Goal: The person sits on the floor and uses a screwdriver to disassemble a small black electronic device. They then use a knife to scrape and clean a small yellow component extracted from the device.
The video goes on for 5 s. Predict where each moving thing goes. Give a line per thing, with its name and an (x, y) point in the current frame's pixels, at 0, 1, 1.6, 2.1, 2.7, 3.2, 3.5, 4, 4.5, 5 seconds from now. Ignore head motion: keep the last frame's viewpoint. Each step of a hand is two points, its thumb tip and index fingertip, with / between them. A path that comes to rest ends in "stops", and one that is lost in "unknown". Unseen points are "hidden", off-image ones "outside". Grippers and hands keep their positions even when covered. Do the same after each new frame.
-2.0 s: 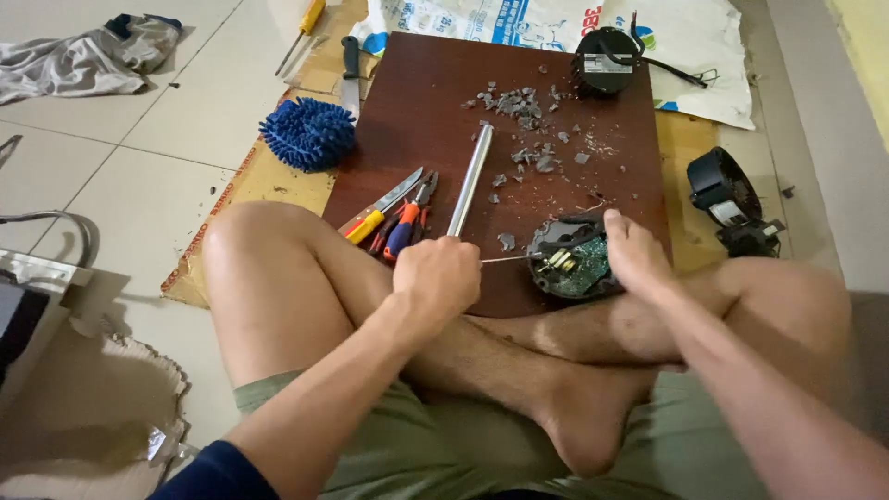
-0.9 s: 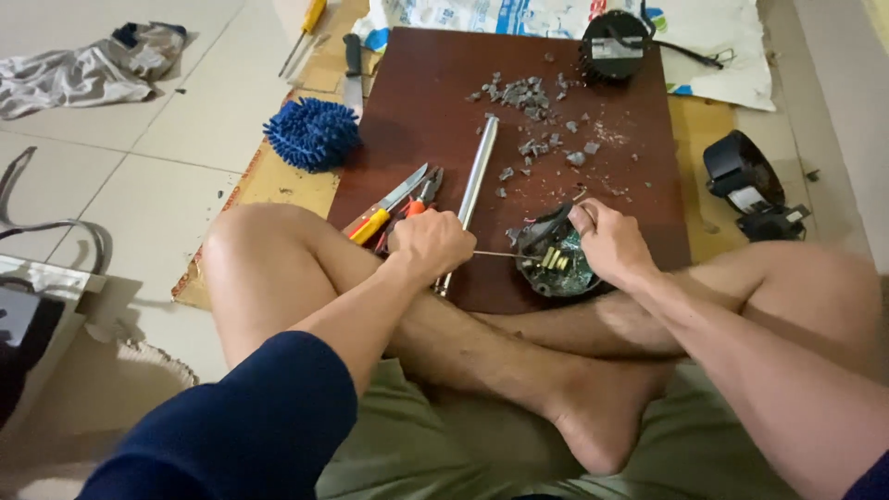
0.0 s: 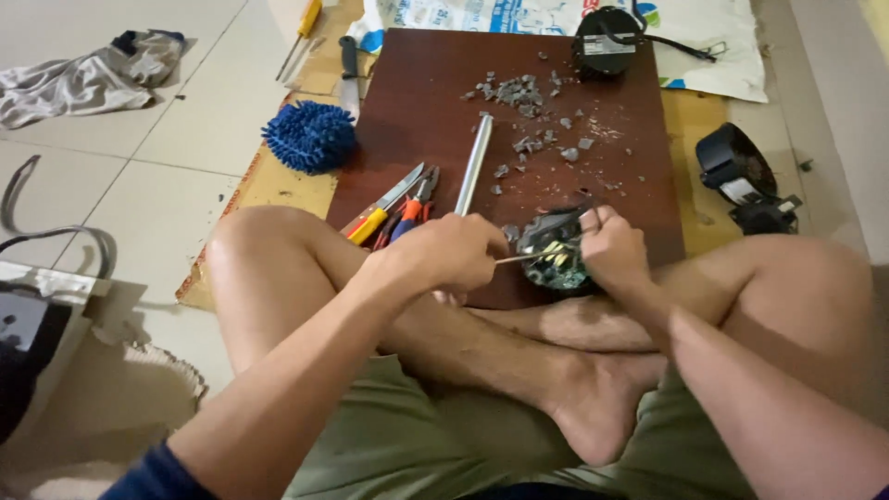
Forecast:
round black device with exposed circuit board: (558, 253) (561, 247) (565, 240) (567, 236) (565, 240) (563, 240) (564, 240) (566, 239) (574, 230) (583, 234)
long screwdriver with dark purple handle: (500, 260) (542, 310) (558, 298) (553, 285) (516, 286) (518, 279) (516, 286) (521, 265) (556, 278) (542, 276)
left hand: (487, 268)/(503, 280) (539, 318)/(540, 304) (557, 303)/(548, 291) (549, 287)/(546, 282) (513, 291)/(531, 283) (513, 292)/(528, 286) (511, 286)/(526, 285) (523, 285)/(529, 280) (554, 280)/(560, 272) (539, 279)/(535, 287)
right hand: (585, 211)/(589, 223) (594, 212)/(595, 218) (607, 209)/(605, 214) (614, 204)/(615, 210) (608, 214)/(609, 215) (602, 214)/(612, 210) (604, 209)/(615, 206) (603, 212)/(615, 208) (610, 209)/(620, 212) (589, 204)/(602, 206)

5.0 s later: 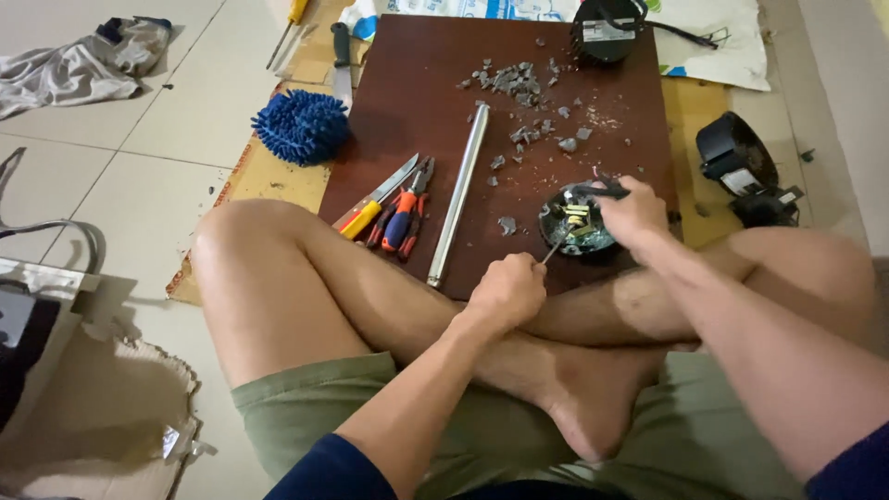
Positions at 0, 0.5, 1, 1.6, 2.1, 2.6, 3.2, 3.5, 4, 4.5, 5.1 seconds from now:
round black device with exposed circuit board: (582, 222) (591, 229) (598, 230) (574, 237) (581, 238) (580, 238) (576, 242) (575, 239) (585, 223) (564, 229) (568, 231)
long screwdriver with dark purple handle: (540, 265) (531, 252) (538, 251) (530, 246) (522, 242) (527, 241) (534, 240) (522, 243) (528, 236) (527, 256) (621, 308)
left hand: (537, 268)/(533, 277) (517, 275)/(529, 253) (536, 249)/(512, 268) (525, 228)/(505, 237) (516, 238)/(485, 255) (532, 252)/(516, 264) (514, 249)/(510, 262) (514, 237)/(481, 251) (558, 246)/(551, 245) (546, 253)/(531, 283) (600, 277)/(616, 281)
right hand: (589, 191)/(602, 193) (588, 182)/(605, 201) (613, 186)/(618, 201) (570, 205)/(577, 211) (578, 199)/(581, 207) (580, 205)/(590, 214) (588, 204)/(593, 215) (571, 203)/(576, 215) (602, 194)/(603, 201) (591, 192)/(595, 197) (589, 196)/(602, 197)

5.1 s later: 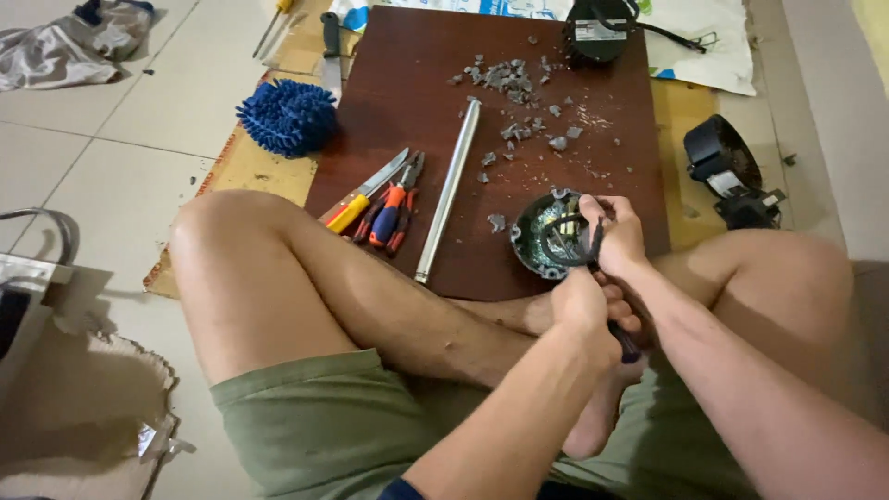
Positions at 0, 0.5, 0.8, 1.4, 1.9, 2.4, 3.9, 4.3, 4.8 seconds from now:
round black device with exposed circuit board: (556, 233) (552, 240) (554, 235) (555, 235) (538, 242) (524, 251) (573, 196) (546, 212) (548, 217)
long screwdriver with dark purple handle: (607, 311) (531, 262) (523, 262) (509, 264) (458, 215) (465, 175) (473, 223) (463, 205) (464, 217)
left hand: (586, 280)/(602, 285) (529, 290)/(528, 263) (580, 272)/(574, 270) (506, 277)/(508, 255) (442, 202)/(440, 200) (441, 148)/(438, 137) (457, 222)/(455, 222) (452, 211)/(429, 219) (457, 221)/(437, 222)
right hand: (577, 199)/(590, 200) (561, 211)/(577, 215) (585, 205)/(589, 200) (587, 205)/(582, 196) (570, 213)/(559, 204) (558, 213)/(540, 198) (598, 180)/(594, 175) (562, 197)/(560, 197) (569, 203)/(570, 202)

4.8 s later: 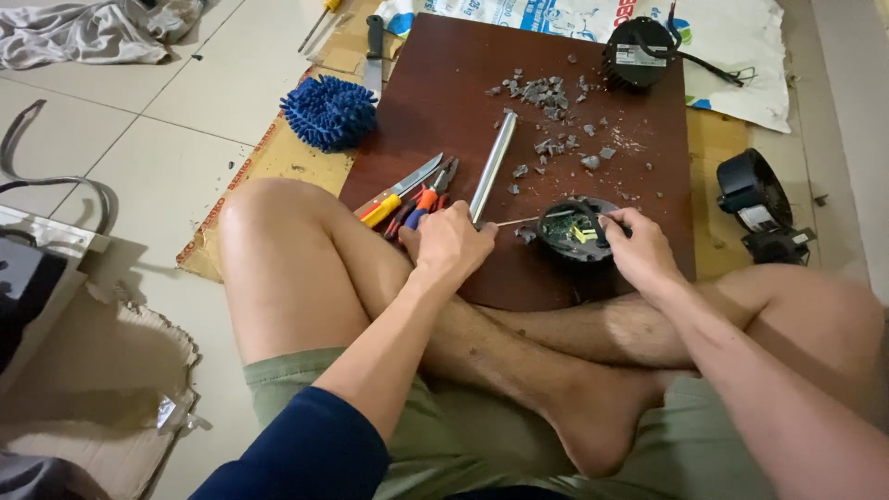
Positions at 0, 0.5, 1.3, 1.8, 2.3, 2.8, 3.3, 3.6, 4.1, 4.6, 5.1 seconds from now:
round black device with exposed circuit board: (578, 233) (579, 232) (581, 234) (575, 232) (582, 235) (566, 231) (566, 240) (571, 250) (575, 255) (602, 225) (587, 233)
long screwdriver with dark purple handle: (497, 225) (508, 231) (504, 232) (540, 260) (591, 265) (558, 261) (547, 255) (546, 255) (531, 244) (548, 242) (540, 240)
small yellow ring coil: hidden hidden hidden hidden hidden hidden hidden hidden (531, 233) (572, 198) (553, 207)
left hand: (490, 228)/(469, 228) (501, 235)/(483, 239) (495, 233)/(479, 233) (546, 269)/(525, 267) (595, 276)/(588, 295) (557, 266)/(547, 283) (545, 264)/(537, 280) (540, 263)/(524, 276) (538, 250)/(527, 265) (547, 251)/(549, 263) (539, 253)/(537, 265)
right hand: (601, 222)/(601, 221) (605, 220)/(607, 219) (607, 222)/(607, 221) (602, 222)/(637, 197) (604, 230)/(618, 234) (623, 203)/(618, 232) (609, 202)/(616, 225) (570, 195)/(589, 226) (623, 241)/(613, 265) (655, 209)/(650, 227) (618, 225)/(636, 229)

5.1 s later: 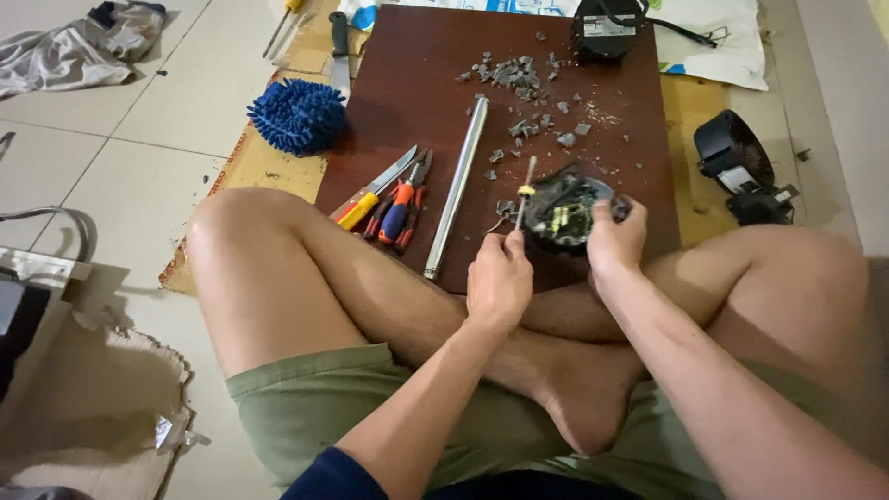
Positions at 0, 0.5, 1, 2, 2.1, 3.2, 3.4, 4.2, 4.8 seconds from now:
round black device with exposed circuit board: (569, 212) (560, 218) (556, 219) (541, 219) (538, 220) (579, 209) stops
long screwdriver with dark purple handle: (518, 225) (510, 225) (519, 214) (529, 226) (526, 227) (494, 233) stops
red and black handled pliers: (407, 199) (407, 199) (407, 199) (407, 199) (407, 199) (414, 181) (415, 187) (410, 187) (459, 183)
small yellow ring coil: (526, 190) (507, 203) (528, 193) (541, 201) (544, 200) (605, 195) (610, 195) (600, 191) (593, 200)
orange and blue handled screwdriver: (397, 212) (397, 212) (397, 212) (397, 212) (397, 212) (399, 190) (375, 188) (356, 183) (368, 199)
yellow handled screwdriver: (361, 208) (361, 208) (361, 208) (361, 208) (361, 208) (361, 208) (345, 193) (339, 191) (349, 188)
small knife with wooden handle: (375, 185) (375, 185) (375, 185) (375, 185) (375, 185) (375, 185) (355, 171) (346, 174) (357, 172)
left hand: (516, 238)/(517, 250) (511, 231)/(513, 247) (517, 224)/(516, 234) (531, 241)/(520, 243) (527, 244)/(515, 243) (427, 210)/(411, 198) (424, 202)/(399, 187) (419, 217)/(406, 189) (456, 202)/(444, 194)
right hand: (599, 201)/(618, 203) (592, 216)/(610, 218) (569, 219)/(584, 208) (563, 216)/(562, 224) (561, 217)/(564, 222) (597, 214)/(597, 213) (603, 214)/(603, 213) (590, 205)/(592, 210) (597, 196)/(596, 209)

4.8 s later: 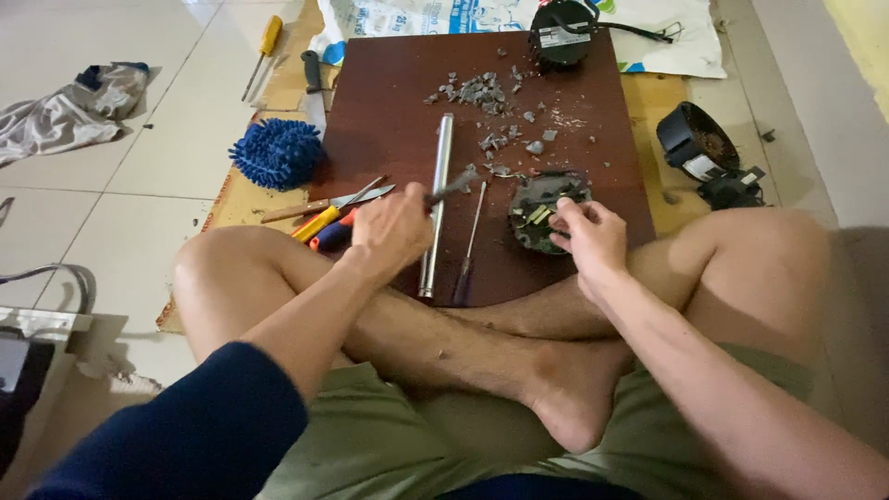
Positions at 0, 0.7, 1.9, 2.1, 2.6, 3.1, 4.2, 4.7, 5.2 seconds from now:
round black device with exposed circuit board: (549, 211) (550, 215) (530, 206) (535, 203) (541, 202) (514, 221) (536, 235) (547, 230) (553, 227)
red and black handled pliers: (428, 203) (459, 219) (502, 271) (498, 272) (483, 273) (493, 288) (466, 234) (498, 260) (507, 263)
small yellow ring coil: (558, 204) (561, 209) hidden hidden hidden hidden (561, 202) (553, 214) (594, 210)
left hand: (428, 221)/(417, 214) (489, 217)/(482, 215) (523, 230)/(524, 251) (515, 222)/(517, 247) (492, 220)/(493, 252) (516, 241)/(518, 272) (470, 246)/(464, 236) (537, 234)/(497, 247) (542, 231)/(528, 256)
right hand: (560, 200)/(563, 212) (560, 207)/(561, 214) (572, 196)/(572, 215) (559, 197)/(563, 217) (578, 196)/(579, 212) (527, 242)/(522, 229) (562, 204)/(559, 229) (551, 215)/(558, 243) (593, 216)/(585, 241)

